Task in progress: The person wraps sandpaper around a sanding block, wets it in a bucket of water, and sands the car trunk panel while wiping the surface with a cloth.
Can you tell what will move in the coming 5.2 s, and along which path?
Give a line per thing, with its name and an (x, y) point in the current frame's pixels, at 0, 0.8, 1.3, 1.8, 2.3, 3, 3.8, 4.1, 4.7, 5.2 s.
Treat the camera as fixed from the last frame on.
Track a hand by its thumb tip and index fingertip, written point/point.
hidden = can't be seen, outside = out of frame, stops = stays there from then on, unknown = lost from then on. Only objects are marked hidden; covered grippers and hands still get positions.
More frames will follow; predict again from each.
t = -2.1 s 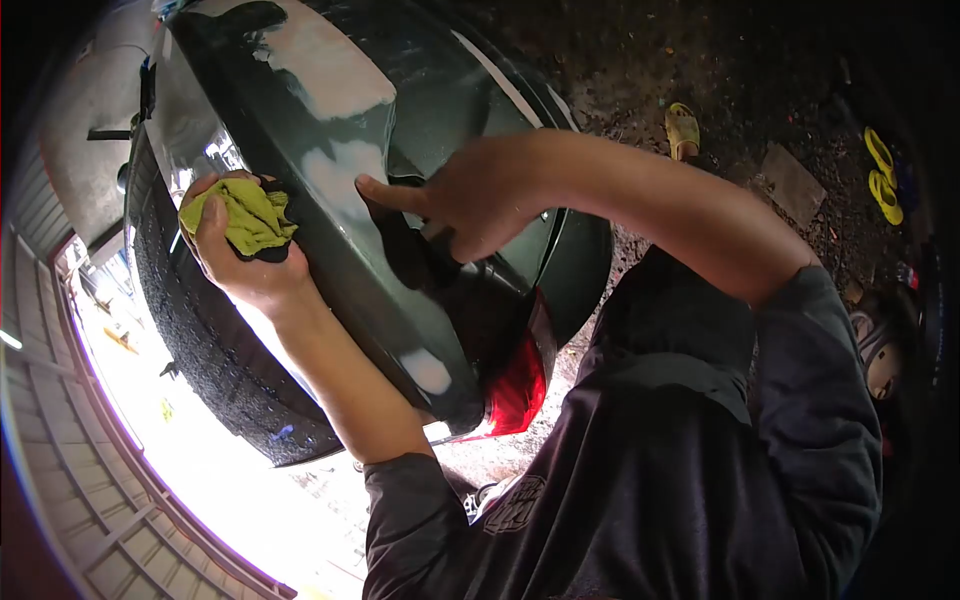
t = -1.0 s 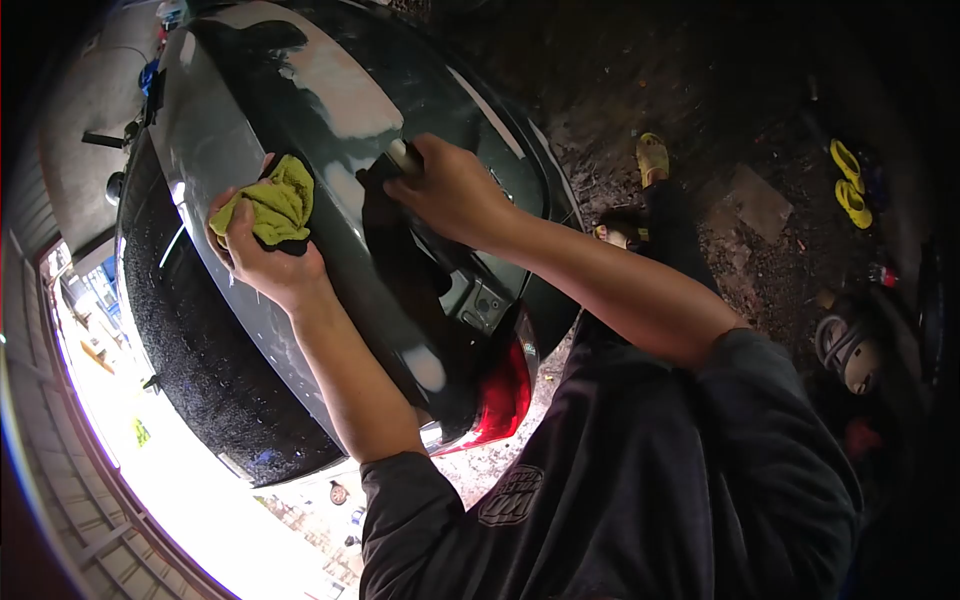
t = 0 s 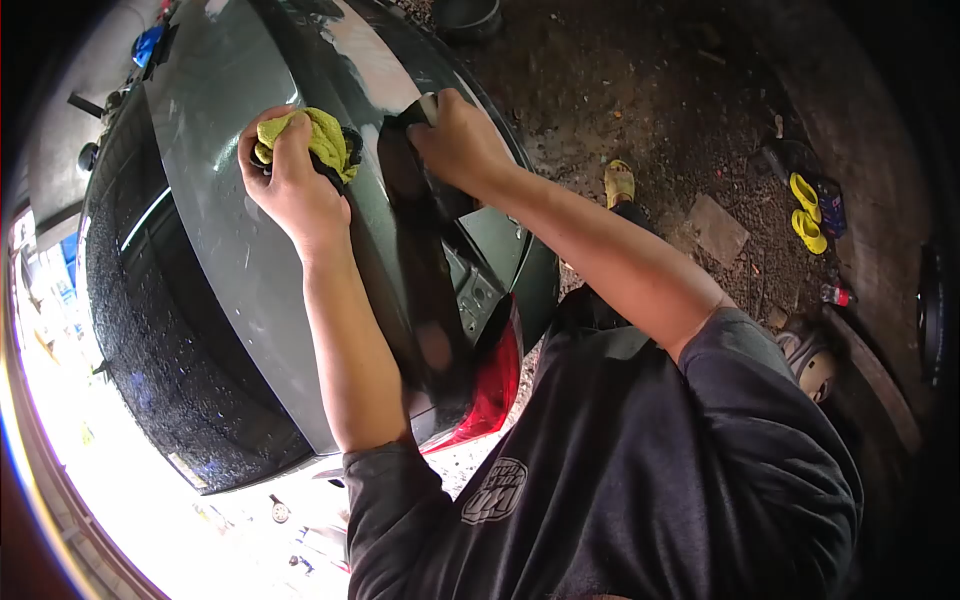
yellow-green cloth: (315, 141) (316, 140) (314, 142) (316, 141) (315, 139) (317, 137) (316, 139) (318, 139) (301, 135) (387, 283)
cream sanding block: (429, 109) (432, 125) (432, 124) (428, 127) (435, 134) (439, 146) (437, 148) (435, 170) (539, 123) (752, 161)
dark sandpaper sheet: (414, 120) (416, 138) (415, 138) (409, 139) (415, 147) (420, 159) (418, 162) (415, 185) (537, 168) (752, 181)
left hand: (295, 125)/(299, 118) (298, 120)/(287, 114) (295, 122)/(291, 113) (295, 122)/(297, 112) (299, 124)/(304, 120) (304, 126)/(311, 119) (301, 125)/(306, 115) (302, 121)/(303, 116) (283, 116)/(253, 115) (415, 275)/(358, 252)
right hand: (412, 138)/(439, 119) (417, 155)/(445, 137) (411, 155)/(440, 140) (409, 147)/(436, 131) (412, 153)/(443, 142) (415, 172)/(444, 154) (417, 179)/(447, 158) (415, 195)/(444, 175) (523, 143)/(545, 132) (742, 163)/(751, 153)

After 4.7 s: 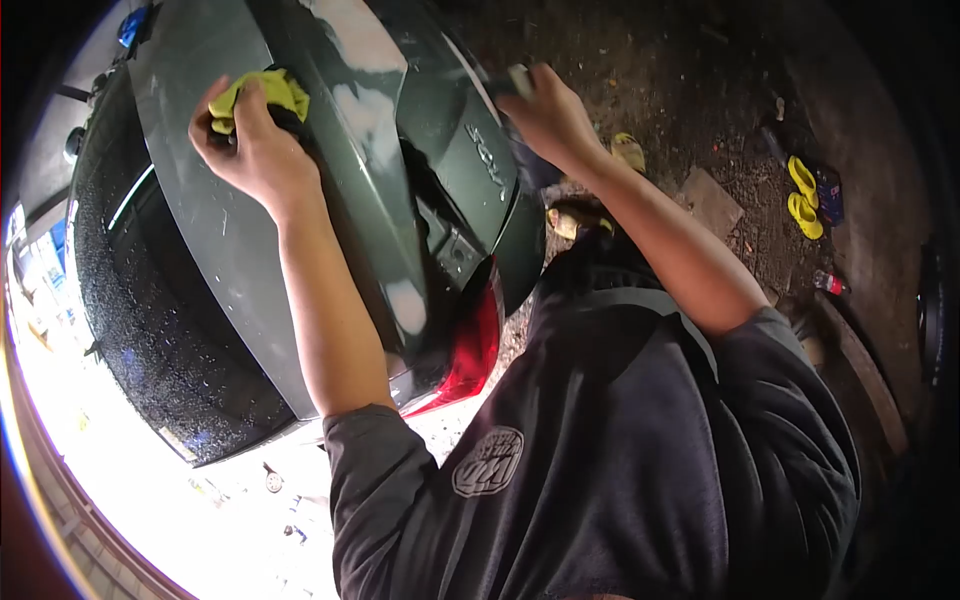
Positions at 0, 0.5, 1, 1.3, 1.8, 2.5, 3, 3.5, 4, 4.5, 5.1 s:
yellow-green cloth: (270, 99) (355, 241) (365, 163) (350, 31) (458, 101) (443, 115) (435, 84) (437, 89) (548, 46) (716, 18) outside
cream sanding block: (521, 82) (748, 136) hidden hidden hidden hidden hidden hidden hidden outside hidden
dark sandpaper sheet: (518, 127) (748, 156) (794, 175) (798, 175) (794, 136) (789, 140) (790, 142) (792, 140) (793, 126) outside outside
left hand: (252, 82)/(223, 84) (385, 234)/(325, 211) (432, 190)/(436, 168) (408, 41)/(413, 33) (397, 79)/(433, 87) (385, 115)/(400, 115) (388, 87)/(402, 81) (393, 93)/(405, 85) (514, 26)/(512, 23) outside outside
right hand: (503, 102)/(527, 92) (738, 138)/(748, 129) (790, 163)/(789, 171) (795, 163)/(790, 169) (792, 147)/(794, 149) (788, 152)/(784, 139) (786, 155)/(781, 143) (789, 154)/(786, 140) (783, 124)/(781, 113) outside unknown

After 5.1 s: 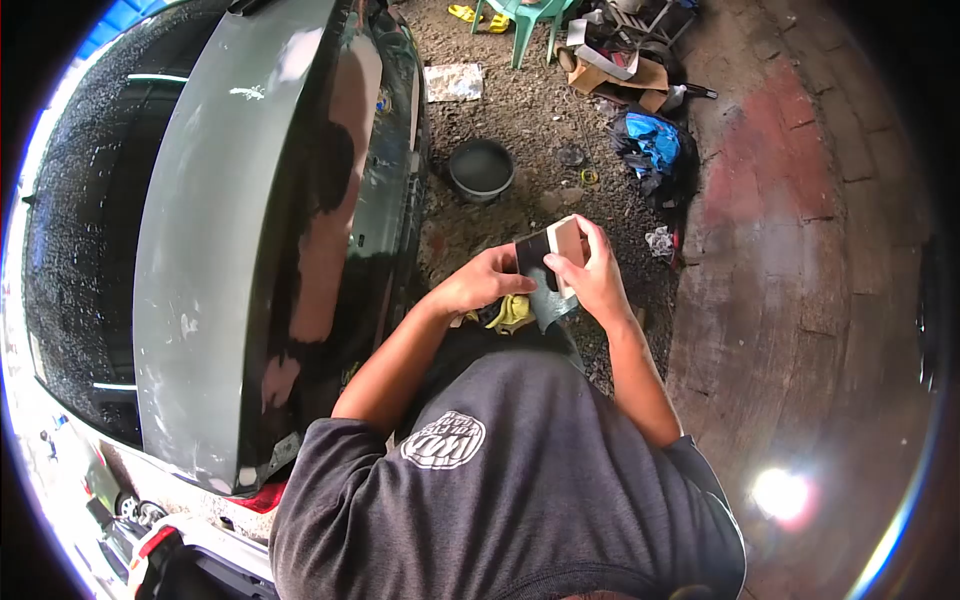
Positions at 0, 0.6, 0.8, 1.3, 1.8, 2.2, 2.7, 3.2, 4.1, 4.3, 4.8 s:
yellow-green cloth: (506, 312) (546, 213) (568, 198) (556, 247) (479, 333) (466, 339) (537, 333) (582, 268) (575, 296) (573, 297) (571, 303)
cream sanding block: (566, 246) (554, 156) (562, 135) (510, 179) (416, 300) (364, 395) (274, 415) (272, 399) (269, 422) (271, 406) (278, 439)
dark sandpaper sheet: (540, 270) (520, 140) (530, 139) (506, 210) (388, 288) (375, 373) (281, 403) (278, 389) (272, 410) (276, 395) (281, 426)
left hand: (537, 283)/(548, 266) (529, 162)/(526, 159) (545, 152)/(543, 149) (517, 201)/(508, 194) (417, 320)/(414, 299) (383, 372)/(383, 328) (531, 371)/(519, 358) (581, 294)/(575, 283) (576, 319)/(564, 312) (573, 320)/(562, 313) (570, 325)/(561, 312)
right hand: (551, 259)/(574, 220) (562, 134)/(542, 125) (556, 118)/(542, 104) (503, 170)/(482, 149) (401, 292)/(368, 290) (384, 355)/(358, 407) (270, 390)/(280, 411) (265, 387)/(279, 397) (260, 408)/(272, 412) (264, 395)/(275, 401) (270, 425)/(277, 429)

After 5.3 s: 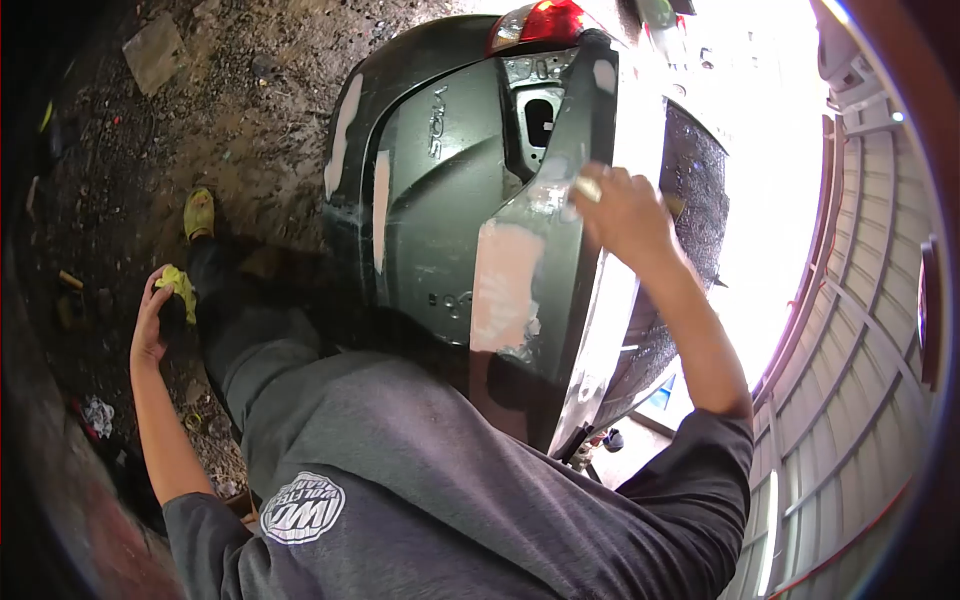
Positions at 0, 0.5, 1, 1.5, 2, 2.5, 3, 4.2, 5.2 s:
yellow-green cloth: (177, 288) (602, 118) (580, 323) (472, 112) (270, 246) (331, 456) (370, 521) (436, 497) (409, 534)
cream sanding block: (586, 189) (614, 332) (594, 398) (381, 435) (325, 486) (286, 519) (412, 509) (459, 481) (471, 492)
dark sandpaper sheet: (578, 201) (600, 346) (593, 413) (371, 451) (164, 485) (295, 517) (397, 520) (466, 473) (453, 498)
left hand: (169, 286)/(172, 266) (605, 131)/(616, 99) (556, 350)/(582, 347) (507, 87)/(505, 104) (292, 247)/(300, 246) (342, 461)/(336, 458) (388, 517)/(394, 507) (450, 485)/(441, 476) (423, 528)/(420, 512)
right hand: (592, 210)/(583, 196) (600, 359)/(606, 335) (584, 426)/(603, 402) (378, 430)/(383, 424) (179, 478)/(173, 481) (286, 516)/(292, 519) (408, 516)/(412, 507) (470, 493)/(476, 480) (469, 499)/(472, 486)

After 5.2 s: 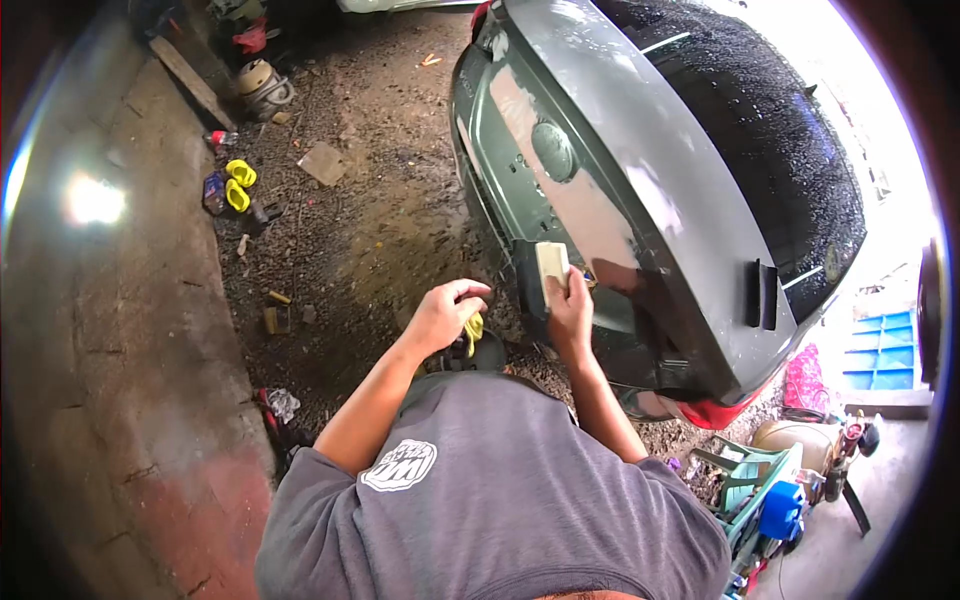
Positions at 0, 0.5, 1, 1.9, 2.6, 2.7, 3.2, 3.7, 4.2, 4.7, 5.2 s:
yellow-green cloth: (471, 330) (481, 339) (488, 352) (483, 357) (483, 337) (473, 328) (472, 352) (470, 346) (469, 339) (570, 233) (652, 182)
cream sanding block: (554, 270) (534, 292) (522, 289) (515, 300) (466, 293) (466, 299) (421, 323) (429, 350) (443, 327) (536, 242) (580, 220)
dark sandpaper sheet: (530, 279) (490, 288) (495, 286) (484, 295) (462, 289) (466, 297) (421, 323) (430, 350) (445, 326) (544, 246) (587, 213)
left hand: (480, 302)/(484, 292) (490, 290)/(501, 302) (502, 297)/(516, 299) (501, 311)/(509, 307) (473, 285)/(479, 297) (453, 284)/(459, 292) (409, 317)/(415, 319) (417, 342)/(432, 344) (444, 329)/(440, 329) (545, 239)/(535, 229) (591, 211)/(571, 208)
right hand: (550, 278)/(556, 267) (548, 287)/(525, 277) (517, 320)/(541, 268) (528, 313)/(547, 261) (494, 322)/(486, 297) (488, 312)/(493, 284) (462, 352)/(469, 348) (464, 371)/(469, 370) (463, 334)/(474, 327) (553, 239)/(570, 218) (637, 186)/(652, 161)

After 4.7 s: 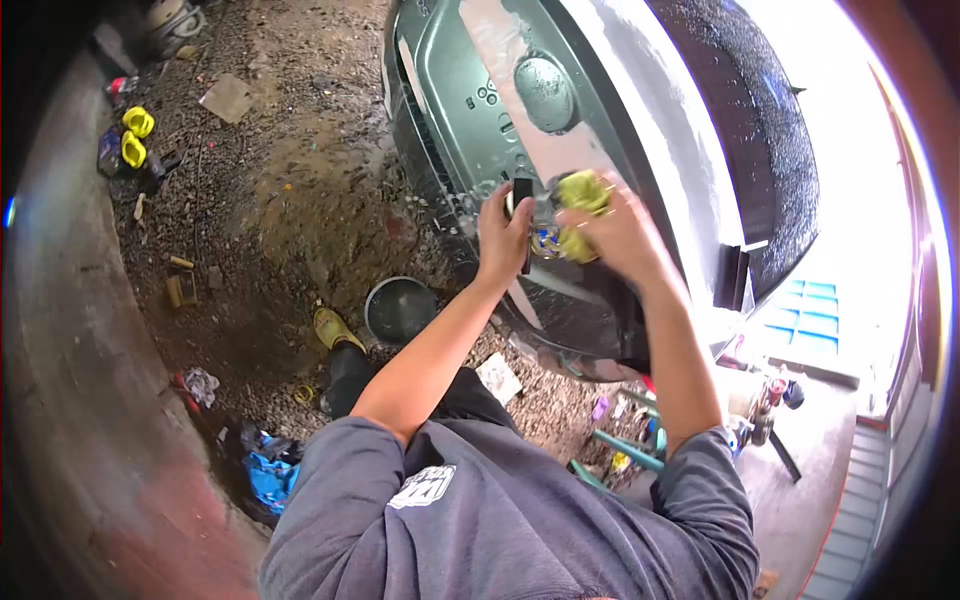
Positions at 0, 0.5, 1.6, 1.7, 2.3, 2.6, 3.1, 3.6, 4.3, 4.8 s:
yellow-green cloth: (582, 210) (669, 158) (668, 169) (667, 169) (673, 166) (674, 167) (677, 188) (674, 182) (669, 185) (677, 188)
cream sanding block: (513, 204) (573, 184) (593, 220) (601, 228) (570, 215) (591, 216) (578, 200) (579, 204) (588, 220) (562, 192)
dark sandpaper sheet: (523, 210) (582, 177) (604, 213) (612, 222) (583, 216) (605, 221) (591, 215) (593, 212) (602, 223) (579, 212)
left hand: (528, 203)/(511, 186) (590, 176)/(563, 167) (607, 213)/(583, 202) (617, 223)/(593, 212) (588, 201)/(560, 194) (612, 201)/(581, 187) (595, 202)/(555, 187) (598, 204)/(560, 191) (603, 221)/(576, 211) (585, 194)/(552, 185)
right hand: (562, 217)/(579, 188) (655, 161)/(670, 134) (655, 179)/(662, 145) (656, 179)/(663, 145) (661, 181)/(672, 144) (662, 182)/(673, 143) (669, 199)/(675, 169) (667, 194)/(672, 168) (666, 194)/(667, 172) (675, 197)/(674, 174)

